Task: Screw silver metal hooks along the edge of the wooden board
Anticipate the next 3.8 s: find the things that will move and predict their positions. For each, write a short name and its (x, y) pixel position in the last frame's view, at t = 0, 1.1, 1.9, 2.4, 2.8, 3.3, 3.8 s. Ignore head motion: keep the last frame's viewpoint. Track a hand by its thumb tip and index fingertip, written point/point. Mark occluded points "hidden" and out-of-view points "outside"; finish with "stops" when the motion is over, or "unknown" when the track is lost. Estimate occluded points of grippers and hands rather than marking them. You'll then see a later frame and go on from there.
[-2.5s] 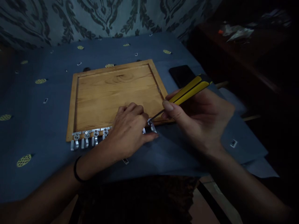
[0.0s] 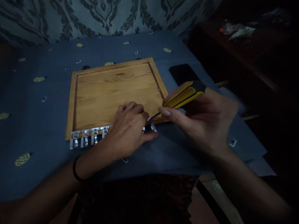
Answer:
yellow and black screwdriver: (178, 100) (187, 96) (180, 96) (178, 96) (180, 96) (173, 97) (199, 88)
right hand: (153, 110)/(168, 111) (168, 99)/(171, 103) (163, 102)/(165, 104) (156, 109)/(166, 104) (157, 110)/(164, 97) (155, 109)/(160, 108) (174, 96)/(176, 96)

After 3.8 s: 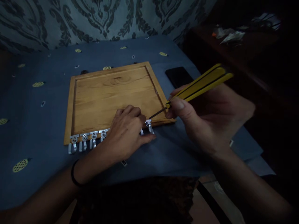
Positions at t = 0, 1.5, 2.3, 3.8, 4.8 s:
yellow and black screwdriver: (191, 92) (185, 100) (174, 103) (180, 102) (174, 102)
right hand: (168, 100)/(170, 100) (166, 104)/(172, 108) (151, 112)/(167, 113) (158, 110)/(167, 109) (151, 111)/(165, 113)

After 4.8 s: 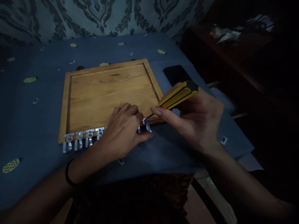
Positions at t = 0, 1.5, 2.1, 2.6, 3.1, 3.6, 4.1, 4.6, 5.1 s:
yellow and black screwdriver: (172, 100) (168, 99) (169, 99) (167, 98) (181, 101) (176, 102) (174, 101) (169, 103) (167, 101)
right hand: (148, 108)/(163, 111) (148, 113)/(157, 111) (146, 109)/(160, 110) (142, 106)/(162, 111) (154, 106)/(169, 110) (149, 108)/(165, 111) (147, 110)/(160, 112) (145, 114)/(150, 110) (149, 112)/(151, 113)

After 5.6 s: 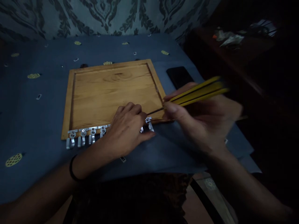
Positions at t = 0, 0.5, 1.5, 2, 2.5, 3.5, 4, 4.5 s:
yellow and black screwdriver: (188, 98) (184, 99) (176, 101) (190, 98) (183, 101) (178, 100) (220, 97) (187, 103)
right hand: (162, 103)/(164, 106) (158, 107)/(164, 106) (151, 109)/(162, 113) (166, 102)/(169, 107) (161, 106)/(165, 110) (149, 106)/(167, 113) (178, 98)/(180, 111) (162, 103)/(170, 119)

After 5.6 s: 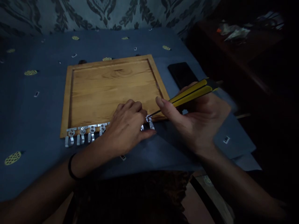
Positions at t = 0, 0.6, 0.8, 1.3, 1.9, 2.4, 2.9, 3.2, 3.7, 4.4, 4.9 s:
yellow and black screwdriver: (184, 98) (201, 94) (193, 98) (187, 99) (183, 100) (181, 99) (179, 101) (184, 101) (192, 99) (180, 101) (179, 101)
right hand: (153, 98)/(171, 109) (174, 95)/(175, 100) (169, 97)/(170, 102) (164, 98)/(167, 104) (155, 111)/(161, 108) (159, 109)/(162, 104) (155, 111)/(163, 111) (165, 106)/(167, 100) (169, 104)/(170, 100) (156, 111)/(164, 110) (150, 110)/(170, 114)

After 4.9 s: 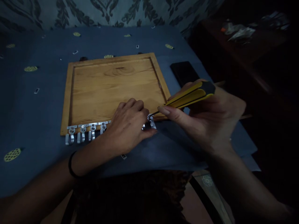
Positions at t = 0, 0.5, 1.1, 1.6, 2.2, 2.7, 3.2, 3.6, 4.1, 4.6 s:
yellow and black screwdriver: (183, 100) (189, 99) (197, 97) (189, 99) (185, 99) (186, 97) (228, 88) (194, 97) (189, 99) (189, 96)

